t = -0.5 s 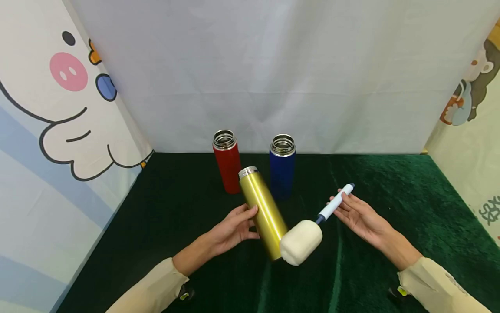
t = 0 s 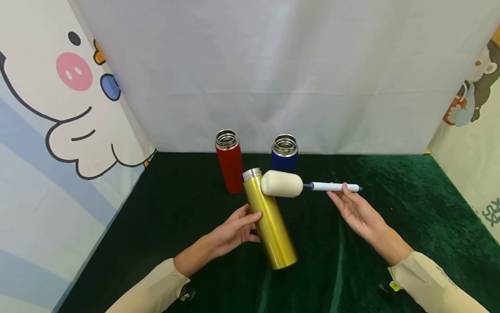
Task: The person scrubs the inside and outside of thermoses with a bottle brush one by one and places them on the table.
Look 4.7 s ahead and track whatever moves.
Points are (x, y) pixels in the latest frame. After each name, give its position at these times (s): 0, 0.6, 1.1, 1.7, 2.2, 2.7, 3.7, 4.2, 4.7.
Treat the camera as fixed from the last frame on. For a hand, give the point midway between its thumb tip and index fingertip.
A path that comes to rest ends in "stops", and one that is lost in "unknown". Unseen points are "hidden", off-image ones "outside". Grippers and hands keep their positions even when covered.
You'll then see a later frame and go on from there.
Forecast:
gold thermos: (270, 219) (266, 209) (271, 217) (263, 212) (267, 219) (260, 218) (252, 212) (250, 212) (233, 205)
sponge bottle brush with light blue handle: (310, 186) (320, 216) (307, 182) (315, 221) (310, 192) (330, 219) (316, 226) (318, 219) (328, 206)
left hand: (260, 204) (258, 197) (261, 201) (258, 196) (259, 204) (254, 204) (240, 197) (237, 197) (223, 193)
right hand: (335, 183) (335, 185) (330, 180) (324, 191) (329, 187) (337, 193) (331, 189) (331, 187) (343, 183)

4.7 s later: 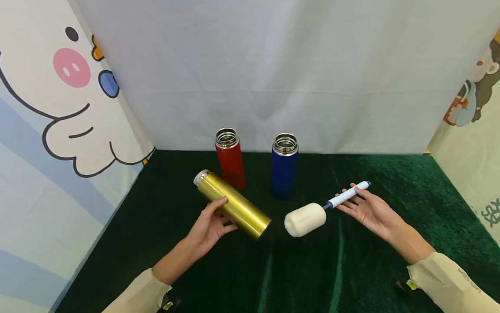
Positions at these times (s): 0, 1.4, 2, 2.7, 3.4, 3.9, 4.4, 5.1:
gold thermos: (233, 204) (186, 150) stops
red thermos: (230, 160) (230, 160) (231, 160) (260, 185) (279, 204) (279, 205) (280, 205) (278, 198)
sponge bottle brush with light blue handle: (328, 206) (352, 197) (350, 198) (356, 189) (345, 139) (305, 138) (303, 157) (300, 180)
left hand: (223, 193) (186, 154) (223, 164) (258, 188) (275, 202) (275, 203) (275, 203) (267, 205)
right hand: (343, 183) (369, 182) (369, 181) (375, 174) (375, 108) (308, 98) unknown

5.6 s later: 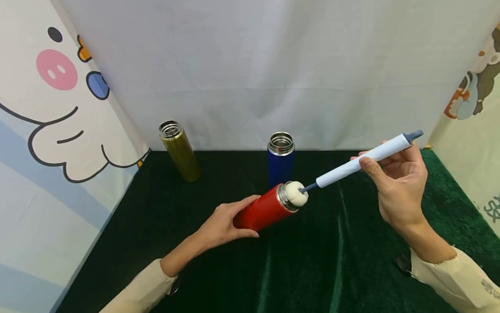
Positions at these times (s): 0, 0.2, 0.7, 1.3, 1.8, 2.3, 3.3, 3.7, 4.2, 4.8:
sponge bottle brush with light blue handle: (330, 178) (323, 178) (295, 203) (342, 175) (325, 176) (322, 177) (289, 191) (287, 196) (290, 191) (305, 182)
right hand: (358, 151) (352, 153) (309, 187) (369, 147) (353, 152) (350, 152) (302, 172) (292, 184) (303, 174) (333, 149)

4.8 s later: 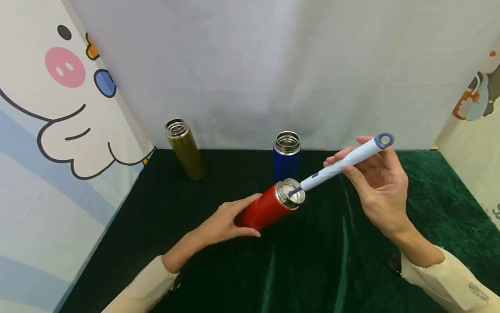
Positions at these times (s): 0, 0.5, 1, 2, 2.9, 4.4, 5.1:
sponge bottle brush with light blue handle: (312, 182) (336, 164) (293, 185) (294, 187) (296, 186) (335, 160) (366, 133)
right hand: (342, 150) (360, 134) (308, 163) (302, 168) (303, 167) (356, 130) (405, 104)

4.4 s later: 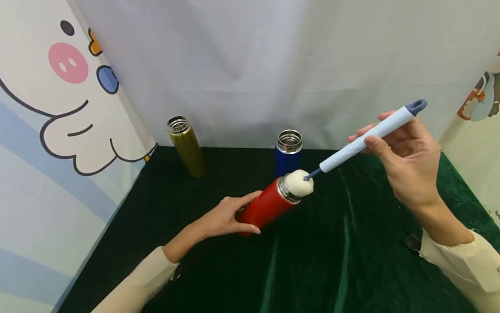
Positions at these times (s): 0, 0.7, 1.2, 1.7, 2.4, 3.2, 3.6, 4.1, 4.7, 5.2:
red thermos: (270, 203) (272, 205) (272, 202) (273, 205) (272, 204) (265, 202) (254, 196) (251, 188) (262, 200) (254, 196)
sponge bottle brush with light blue handle: (337, 159) (370, 132) (368, 157) (357, 143) (365, 142) (360, 151) (339, 151) (310, 191) (313, 168) (315, 205)
left hand: (258, 206) (258, 208) (257, 206) (259, 207) (258, 207) (253, 205) (250, 199) (249, 193) (256, 200) (252, 194)
right hand: (360, 129) (410, 104) (387, 122) (394, 117) (394, 118) (387, 130) (369, 145) (339, 173) (341, 164) (334, 172)

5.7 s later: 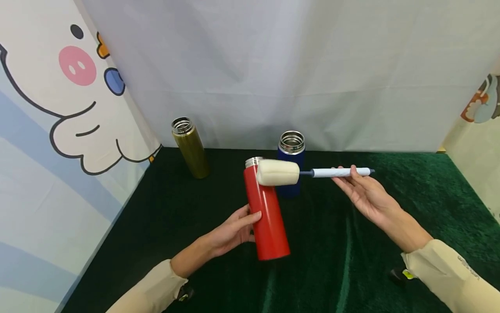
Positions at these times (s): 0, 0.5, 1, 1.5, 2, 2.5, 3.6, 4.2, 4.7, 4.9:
red thermos: (266, 210) (260, 201) (268, 214) (256, 202) (267, 220) (257, 198) (267, 206) (257, 198) (268, 213) (263, 205)
sponge bottle brush with light blue handle: (314, 173) (317, 207) (317, 164) (322, 209) (319, 164) (320, 210) (313, 194) (315, 202) (312, 169) (309, 188)
left hand: (260, 203) (256, 198) (262, 211) (255, 197) (261, 211) (252, 193) (259, 200) (252, 193) (260, 205) (256, 198)
right hand: (340, 167) (335, 171) (344, 160) (337, 174) (351, 160) (338, 176) (338, 169) (334, 173) (339, 166) (334, 171)

